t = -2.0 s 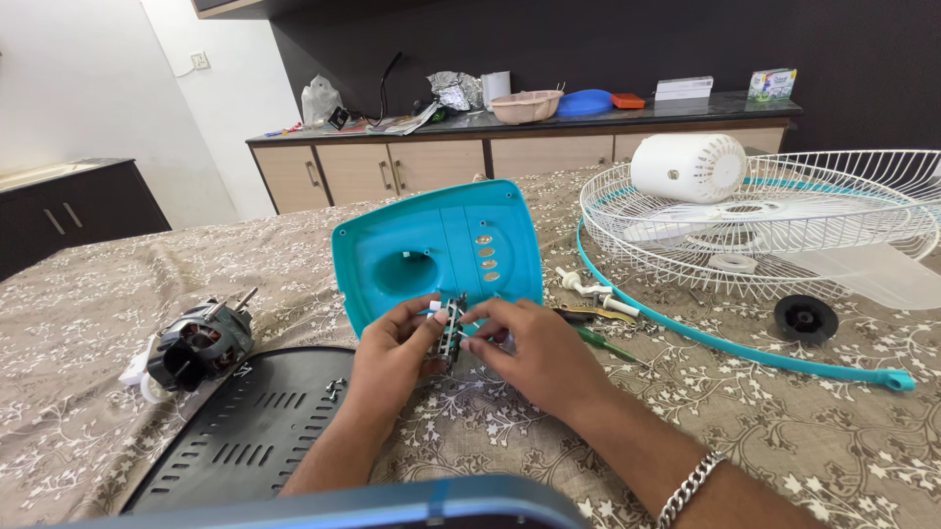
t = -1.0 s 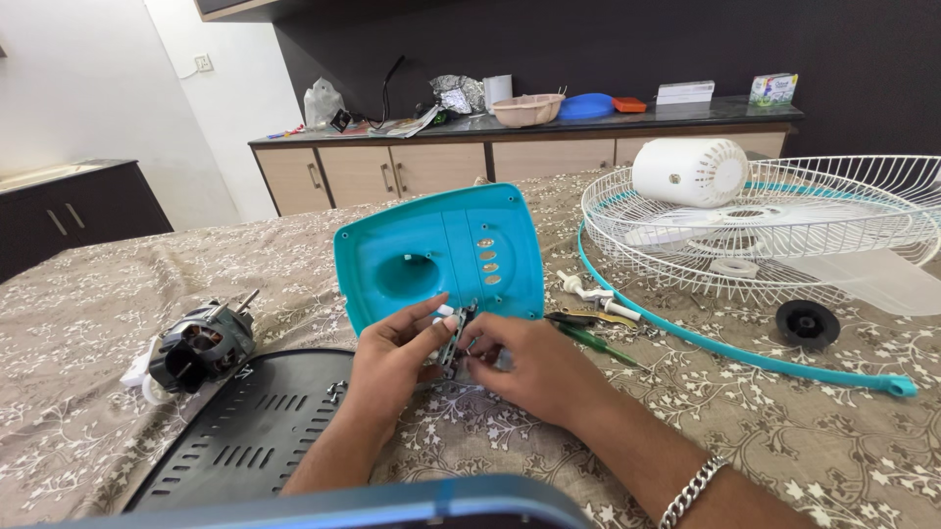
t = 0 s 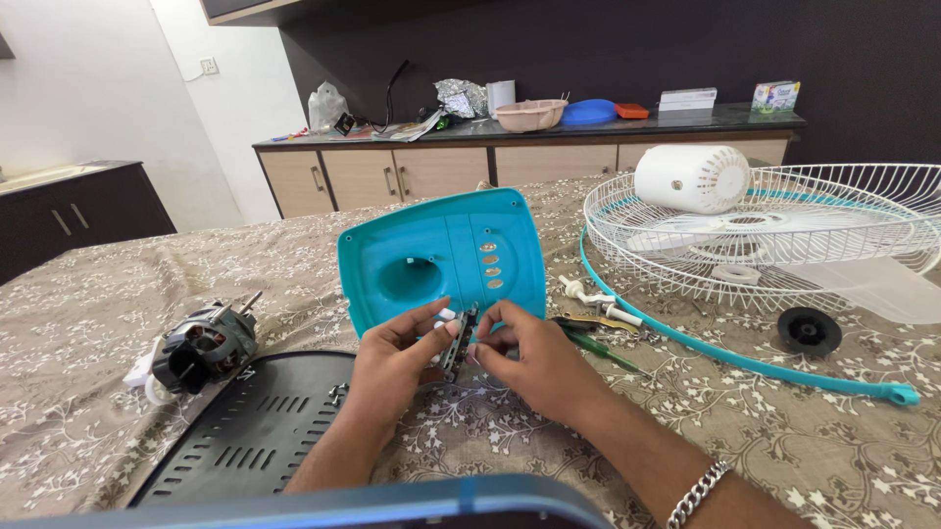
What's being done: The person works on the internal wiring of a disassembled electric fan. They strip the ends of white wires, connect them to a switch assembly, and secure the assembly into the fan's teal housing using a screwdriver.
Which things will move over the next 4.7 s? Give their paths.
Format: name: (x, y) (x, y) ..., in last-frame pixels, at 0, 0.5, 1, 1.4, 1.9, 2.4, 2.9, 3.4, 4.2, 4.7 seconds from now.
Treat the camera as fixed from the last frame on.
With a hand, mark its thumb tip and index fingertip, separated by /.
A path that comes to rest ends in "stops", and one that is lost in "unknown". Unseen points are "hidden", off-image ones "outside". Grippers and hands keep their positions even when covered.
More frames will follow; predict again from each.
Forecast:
black switch assembly: (457, 344) (454, 342) (454, 340) (454, 337) (455, 334) (456, 338) (447, 319) (448, 312) (463, 321) (480, 306)
white capacitor with wires: hidden hidden hidden hidden hidden hidden (505, 362) (435, 396) (448, 382) (456, 385)
left hand: (449, 329)/(450, 306) (445, 327)/(444, 305) (445, 324)/(444, 304) (444, 325)/(445, 301) (445, 323)/(443, 298) (447, 328)/(445, 305) (440, 321)/(428, 306) (425, 316)/(432, 293) (441, 322)/(446, 314) (481, 353)/(451, 304)
right hand: (475, 354)/(483, 342) (471, 363)/(481, 343) (473, 361)/(474, 348) (468, 358)/(470, 347) (470, 360)/(475, 347) (469, 363)/(479, 356) (487, 323)/(509, 332) (478, 327)/(490, 339) (480, 336)/(476, 329) (495, 322)/(495, 312)

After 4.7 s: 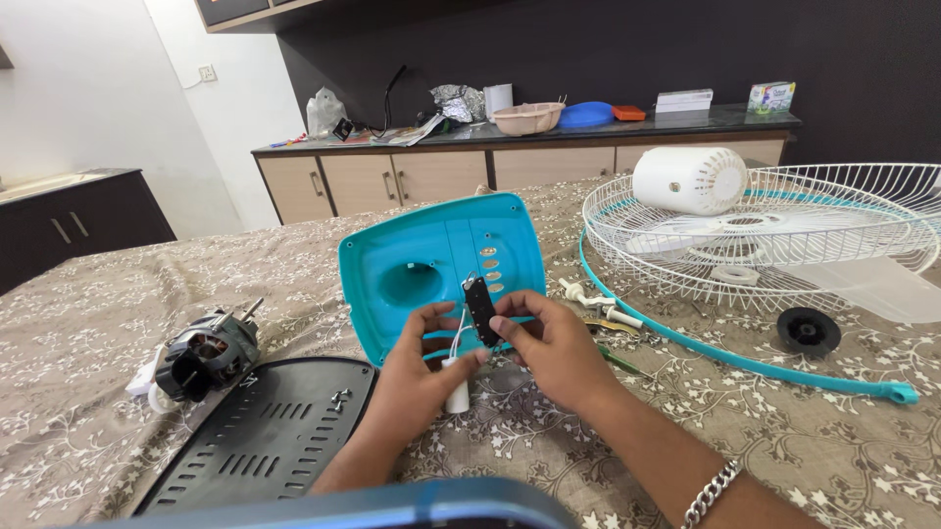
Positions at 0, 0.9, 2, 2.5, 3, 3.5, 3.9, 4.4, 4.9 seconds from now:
black switch assembly: (481, 310) (499, 277) stops
white capacitor with wires: (457, 389) (484, 339) (482, 342) (481, 343) (475, 332) stops
left hand: (482, 357)/(452, 308) (349, 269)/(343, 269) (348, 278)/(335, 278) (324, 357)/(320, 363) (326, 387)/(320, 388) (327, 395)/(323, 394) (312, 385)/(322, 385) (331, 394)/(325, 395) (333, 381)/(329, 388)
right hand: (496, 326)/(496, 317) (508, 288)/(512, 289) (507, 305)/(523, 294) (484, 324)/(502, 318) (475, 346)/(487, 338) (472, 348)/(485, 340) stops

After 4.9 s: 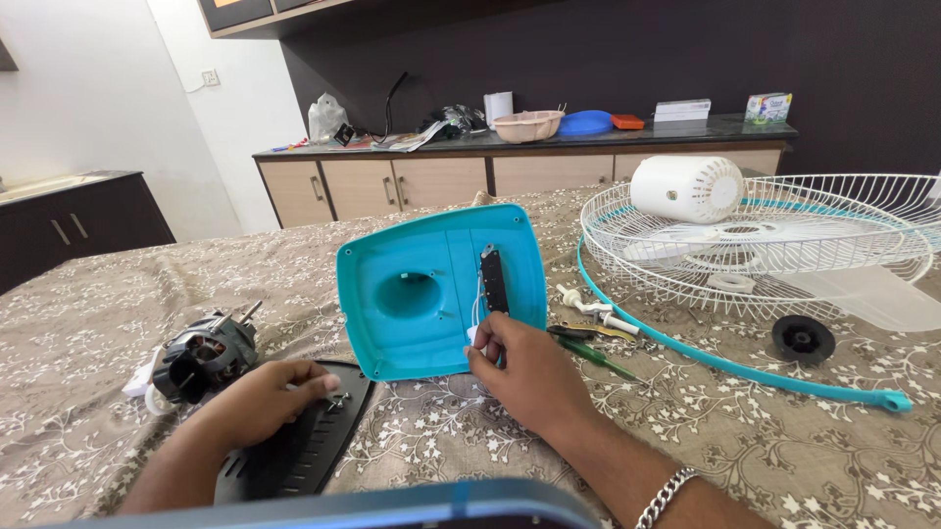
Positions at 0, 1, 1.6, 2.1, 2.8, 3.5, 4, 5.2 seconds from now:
green-handled screwdriver: (598, 359) (598, 359) (598, 359) (598, 359) (598, 359) (598, 359) (598, 359) (568, 344)
small metal screw: hidden (333, 361) (455, 304) (498, 292) (488, 254) stops
left hand: (333, 384)/(329, 391) (331, 362)/(326, 368) (453, 302)/(453, 303) (482, 295)/(485, 257) (475, 268)/(478, 253) (480, 268)/(481, 252) (485, 266)/(487, 240) (487, 258)/(478, 247)
right hand: (469, 357)/(484, 352) (460, 361)/(475, 358) (470, 311)/(458, 298) (512, 297)/(506, 284) (502, 255)/(496, 251) (496, 249)/(492, 254) (492, 252)/(499, 253) (584, 368)/(586, 333)

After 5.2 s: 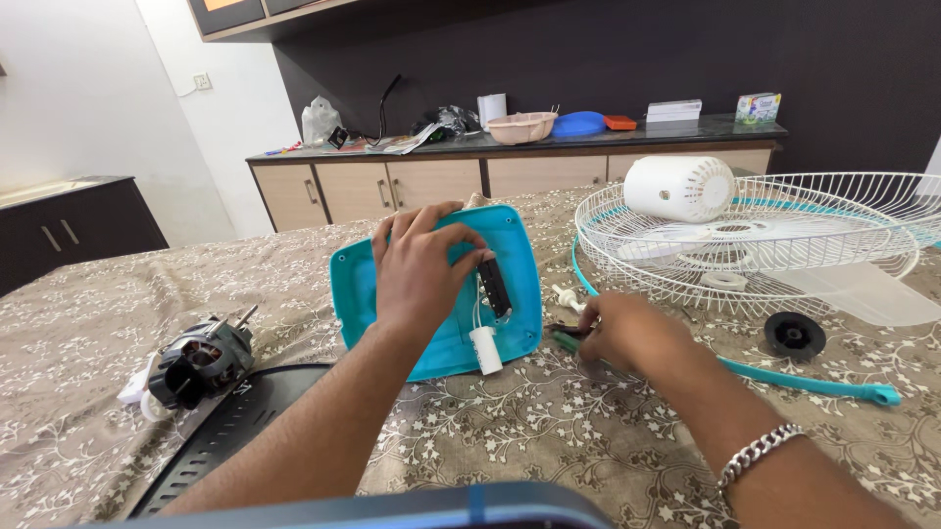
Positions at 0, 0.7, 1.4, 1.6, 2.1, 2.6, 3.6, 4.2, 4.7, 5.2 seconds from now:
green-handled screwdriver: (570, 342) (573, 213) (518, 257) (515, 255) (516, 259) (515, 256) (506, 254) hidden hidden hidden
right hand: (585, 366)/(586, 331) (568, 220)/(568, 217) (503, 271)/(510, 248) (499, 270)/(504, 245) (497, 270)/(502, 245) (501, 268)/(506, 249) (505, 266)/(479, 225) (517, 283)/(482, 241) (508, 270)/(486, 220) (500, 268)/(479, 225)

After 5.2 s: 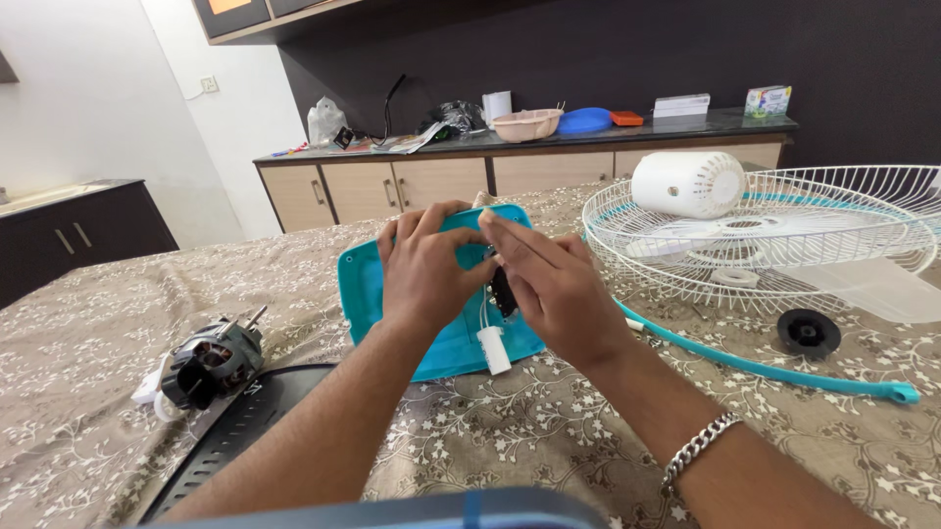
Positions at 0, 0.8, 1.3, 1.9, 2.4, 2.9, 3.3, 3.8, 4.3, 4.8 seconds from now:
green-handled screwdriver: hidden hidden hidden hidden hidden hidden hidden (508, 251) (556, 226) (514, 334)
left hand: (492, 267)/(483, 248) (492, 274)/(481, 247) (489, 273)/(481, 249) (492, 274)/(481, 242) (489, 278)/(486, 248) (495, 273)/(482, 247) (491, 276)/(483, 246) (498, 280)/(486, 247) (500, 276)/(489, 221) (323, 335)/(321, 344)
right hand: (504, 267)/(482, 224) (500, 276)/(485, 229) (514, 271)/(490, 226) (508, 280)/(475, 254) (499, 287)/(468, 255) (519, 273)/(491, 238) (507, 279)/(490, 250) (492, 266)/(508, 251) (540, 229)/(536, 232) (497, 345)/(507, 331)

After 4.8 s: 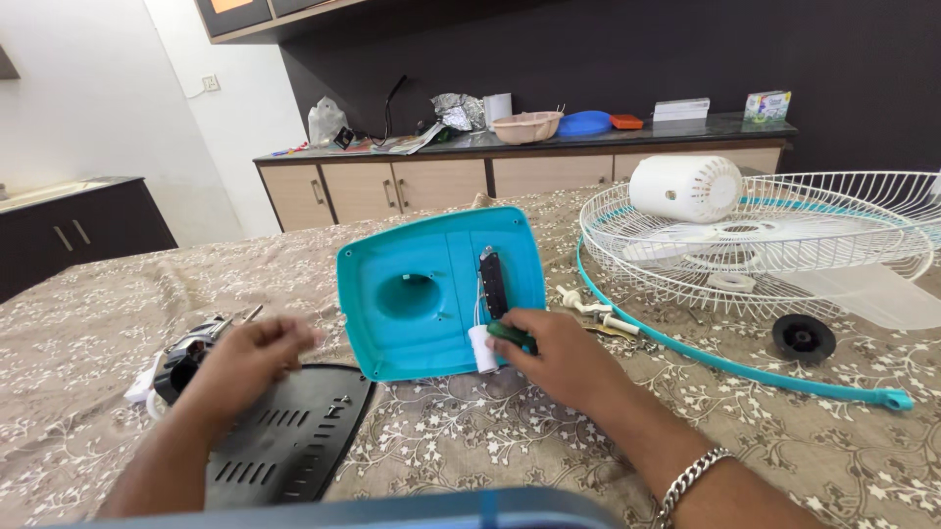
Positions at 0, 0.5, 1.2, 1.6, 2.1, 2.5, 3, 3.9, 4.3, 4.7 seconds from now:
white capacitor with wires: (484, 348) (484, 348) (484, 348) (484, 348) (485, 342) (476, 342) (420, 303) stops
green-handled screwdriver: (510, 335) (519, 334) (533, 299) (506, 324) (526, 313) (532, 309) (538, 312) (525, 324) stops
small metal screw: hidden (342, 398) (354, 380) (486, 336) (497, 330) (506, 317) (516, 321) (510, 323) stops
left hand: (319, 333)/(317, 343) (342, 407)/(329, 402) (353, 390)/(345, 397) (473, 347)/(474, 337) (495, 348)/(452, 315) (500, 362)/(453, 326) (424, 313)/(410, 291) (469, 335)/(458, 318) (499, 340)/(482, 314) (505, 337)/(484, 312)
right hand: (494, 346)/(503, 332) (501, 345)/(512, 333) (511, 309)/(512, 317) (488, 336)/(482, 345) (504, 331)/(500, 330) (514, 323)/(517, 327) (518, 325)/(521, 318) (515, 332)/(526, 339) stops

